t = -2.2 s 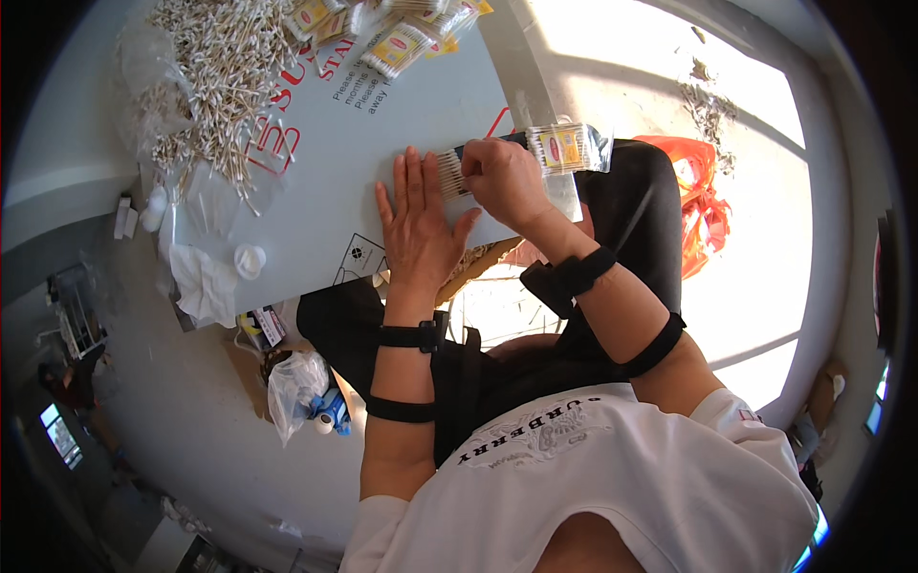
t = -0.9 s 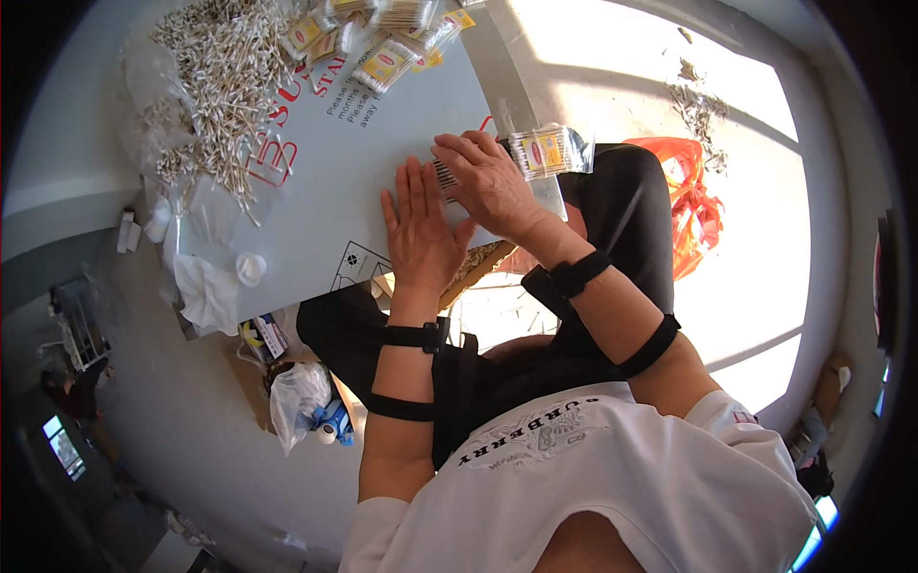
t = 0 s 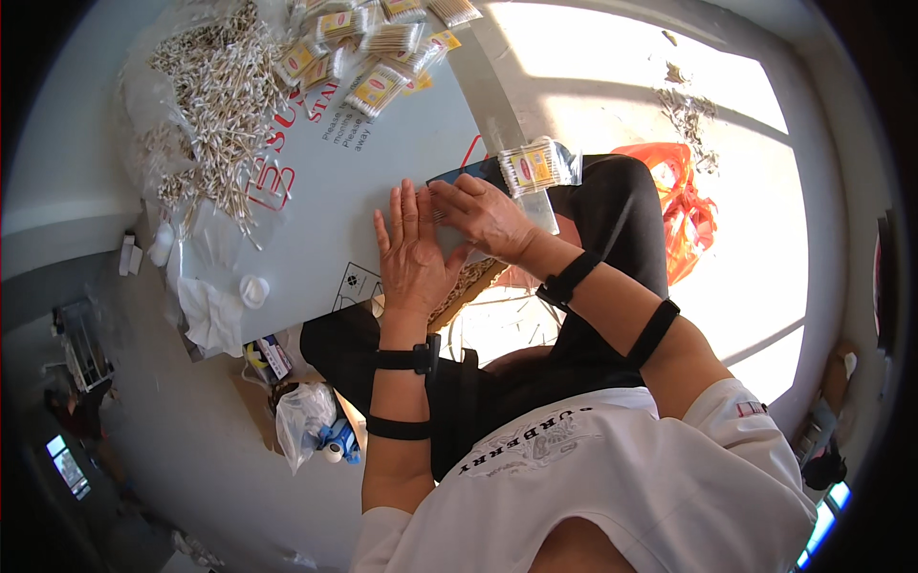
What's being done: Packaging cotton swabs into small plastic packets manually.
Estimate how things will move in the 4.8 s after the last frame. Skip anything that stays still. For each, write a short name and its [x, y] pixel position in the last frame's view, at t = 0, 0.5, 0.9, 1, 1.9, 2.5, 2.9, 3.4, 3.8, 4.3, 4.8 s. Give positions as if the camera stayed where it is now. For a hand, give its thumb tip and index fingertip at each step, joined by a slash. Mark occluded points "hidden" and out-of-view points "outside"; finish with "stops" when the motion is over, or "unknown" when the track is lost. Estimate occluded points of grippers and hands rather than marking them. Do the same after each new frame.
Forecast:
small bunch of cotton swabs: [435, 205] [442, 201] [477, 186] [484, 183] [486, 182] hidden hidden hidden hidden hidden hidden
left hand: [461, 244]/[422, 188] [459, 235]/[422, 186] [494, 222]/[459, 171] [500, 220]/[465, 169] [466, 169]/[443, 141] [473, 159]/[462, 135] [508, 160]/[486, 132] [546, 180]/[497, 135] [505, 165]/[467, 137] [548, 186]/[510, 135] [539, 206]/[510, 135]
right hand: [457, 230]/[436, 208] [550, 128]/[561, 115] [533, 134]/[536, 157] [532, 134]/[535, 158] [539, 136]/[530, 159] [538, 137]/[524, 164] [532, 139]/[530, 167] [518, 150]/[529, 170] [534, 139]/[529, 167] [572, 138]/[540, 162] [523, 174]/[522, 165]

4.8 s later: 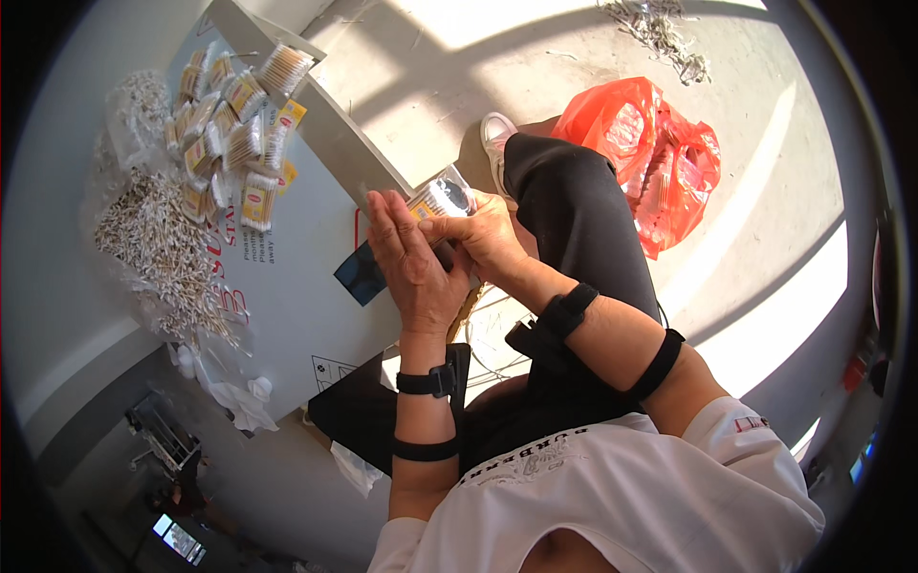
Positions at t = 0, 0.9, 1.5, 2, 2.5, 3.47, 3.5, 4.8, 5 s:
clear swab packet with yellow label: [438, 202] [429, 218] [431, 220] [452, 200] [451, 199] [437, 211] [438, 211] [442, 203] [443, 202]
left hand: [466, 240]/[391, 191] [385, 263]/[360, 206] [382, 269]/[364, 205] [475, 237]/[408, 192] [479, 237]/[416, 191] [478, 252]/[411, 215] [464, 252]/[404, 215] [375, 256]/[378, 227] [376, 252]/[377, 226]
right hand: [426, 224]/[427, 207] [458, 233]/[418, 202] [451, 238]/[411, 211] [459, 149]/[467, 169] [432, 178]/[447, 193] [433, 176]/[455, 200] [433, 175]/[455, 200] [439, 178]/[445, 187] [440, 181]/[445, 187]

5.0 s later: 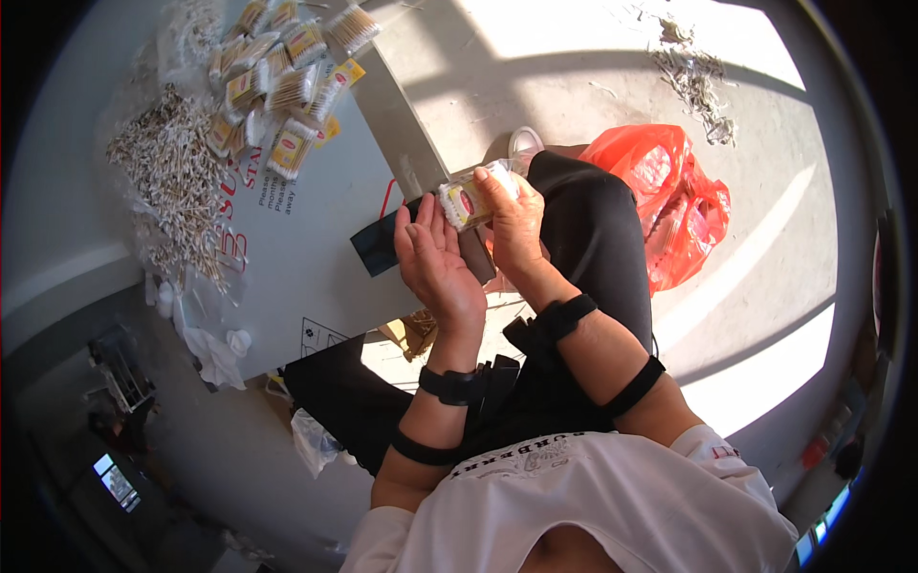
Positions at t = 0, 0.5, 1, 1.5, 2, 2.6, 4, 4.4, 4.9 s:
clear swab packet with yellow label: [475, 195] [475, 195] [465, 200] [465, 200] [478, 193] [477, 195] [485, 193] [485, 191] [495, 181]
left hand: [405, 224]/[405, 202] [397, 216]/[405, 195] [400, 213]/[411, 195] [392, 210]/[406, 195] [396, 235]/[408, 211] [376, 219]/[398, 209] [384, 214]/[405, 203] [400, 211]/[410, 194] [529, 243]/[475, 173]
right hand: [477, 173]/[480, 181] [484, 195]/[488, 146] [484, 197]/[479, 175] [484, 200]/[473, 173] [477, 189]/[473, 170] [468, 186]/[465, 171] [465, 190]/[472, 177] [458, 193]/[468, 179] [500, 178]/[472, 163]

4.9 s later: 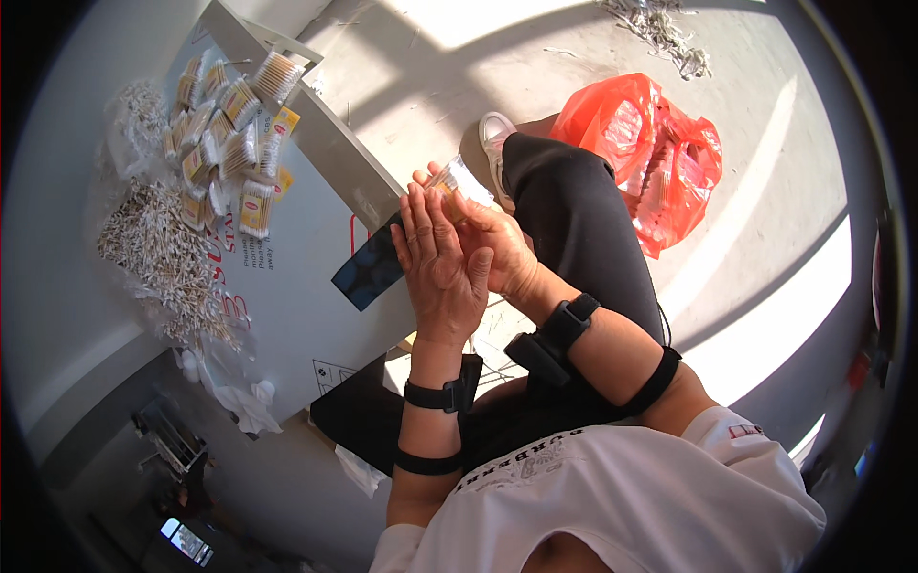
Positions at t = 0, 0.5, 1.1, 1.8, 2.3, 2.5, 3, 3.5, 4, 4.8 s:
clear swab packet with yellow label: [456, 186] [452, 194] [442, 198] [441, 206] [439, 209] stops
left hand: [500, 246]/[430, 186] [457, 224]/[413, 180] [428, 202]/[427, 186] [384, 216]/[360, 179] [382, 228]/[358, 192] [376, 251]/[350, 216] [464, 237]/[405, 198] [440, 249]/[374, 208] [420, 230]/[379, 187] [436, 232]/[402, 188]
right hand: [458, 184]/[431, 173] [441, 179]/[449, 168] [430, 182]/[450, 199] [476, 137]/[425, 181] [440, 153]/[434, 199] [436, 153]/[443, 194] [418, 175]/[449, 188] [424, 173]/[454, 189] [422, 176]/[452, 191] [419, 205]/[421, 210]

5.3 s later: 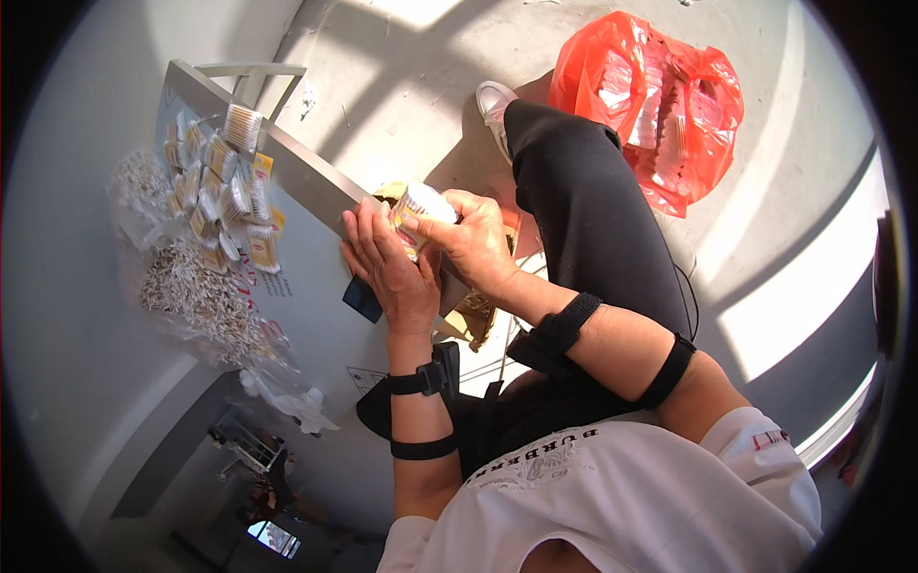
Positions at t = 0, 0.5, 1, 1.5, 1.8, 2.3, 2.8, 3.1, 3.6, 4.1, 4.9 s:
clear swab packet with yellow label: [419, 218] [420, 219] [424, 207] [419, 216] [420, 218] [423, 216] [407, 224] [420, 214] [449, 236] [436, 315] [401, 312]
left hand: [434, 234]/[379, 204] [457, 223]/[362, 185] [451, 225]/[376, 190] [412, 232]/[406, 178] [419, 218]/[421, 192] [421, 211]/[421, 195] [388, 256]/[368, 239] [394, 255]/[373, 238] [433, 269]/[405, 232] [420, 342]/[412, 342] [407, 316]/[391, 318]
right hand: [406, 222]/[416, 219] [438, 176]/[417, 192] [416, 204]/[411, 215] [415, 226]/[422, 214] [418, 229]/[429, 230] [420, 218]/[432, 203] [383, 187]/[430, 195] [411, 156]/[443, 179] [413, 181]/[420, 208] [390, 282]/[411, 307] [411, 320]/[391, 317]

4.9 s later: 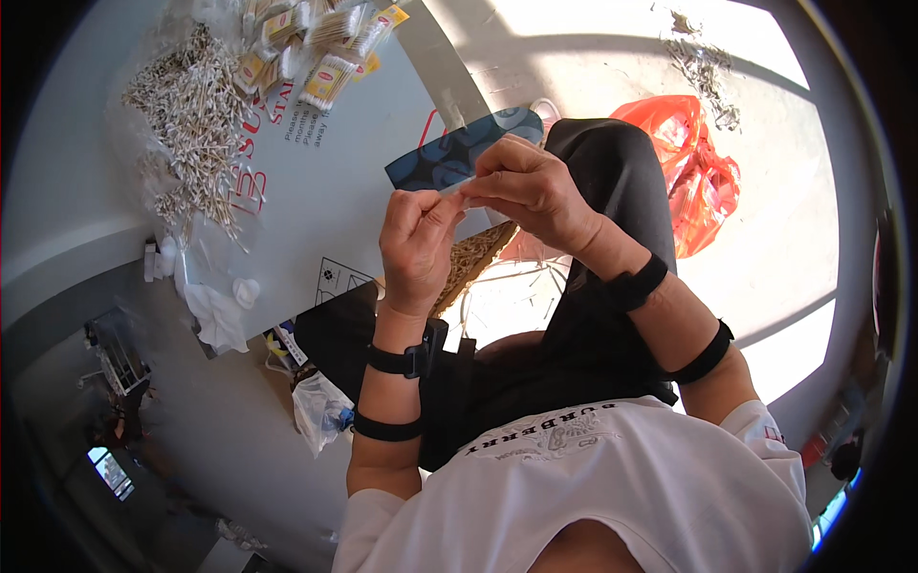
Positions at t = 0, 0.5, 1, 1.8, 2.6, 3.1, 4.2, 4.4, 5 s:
clear swab packet with yellow label: [469, 193] [463, 193] [468, 191] [472, 196] [476, 196] [479, 188] [467, 189] [448, 204] [447, 216]
left hand: [455, 211]/[457, 193] [449, 196]/[446, 198] [465, 199]/[460, 192] [463, 192]/[454, 196] [474, 208]/[467, 186] [482, 203]/[471, 183] [432, 207]/[442, 231] [415, 214]/[415, 229] [382, 221]/[399, 213]
right hand: [476, 205]/[466, 187] [480, 198]/[479, 187] [483, 195]/[478, 187] [479, 187]/[488, 182] [488, 193]/[483, 179] [489, 201]/[485, 189] [455, 243]/[458, 231] [468, 251]/[472, 216] [376, 276]/[361, 208]

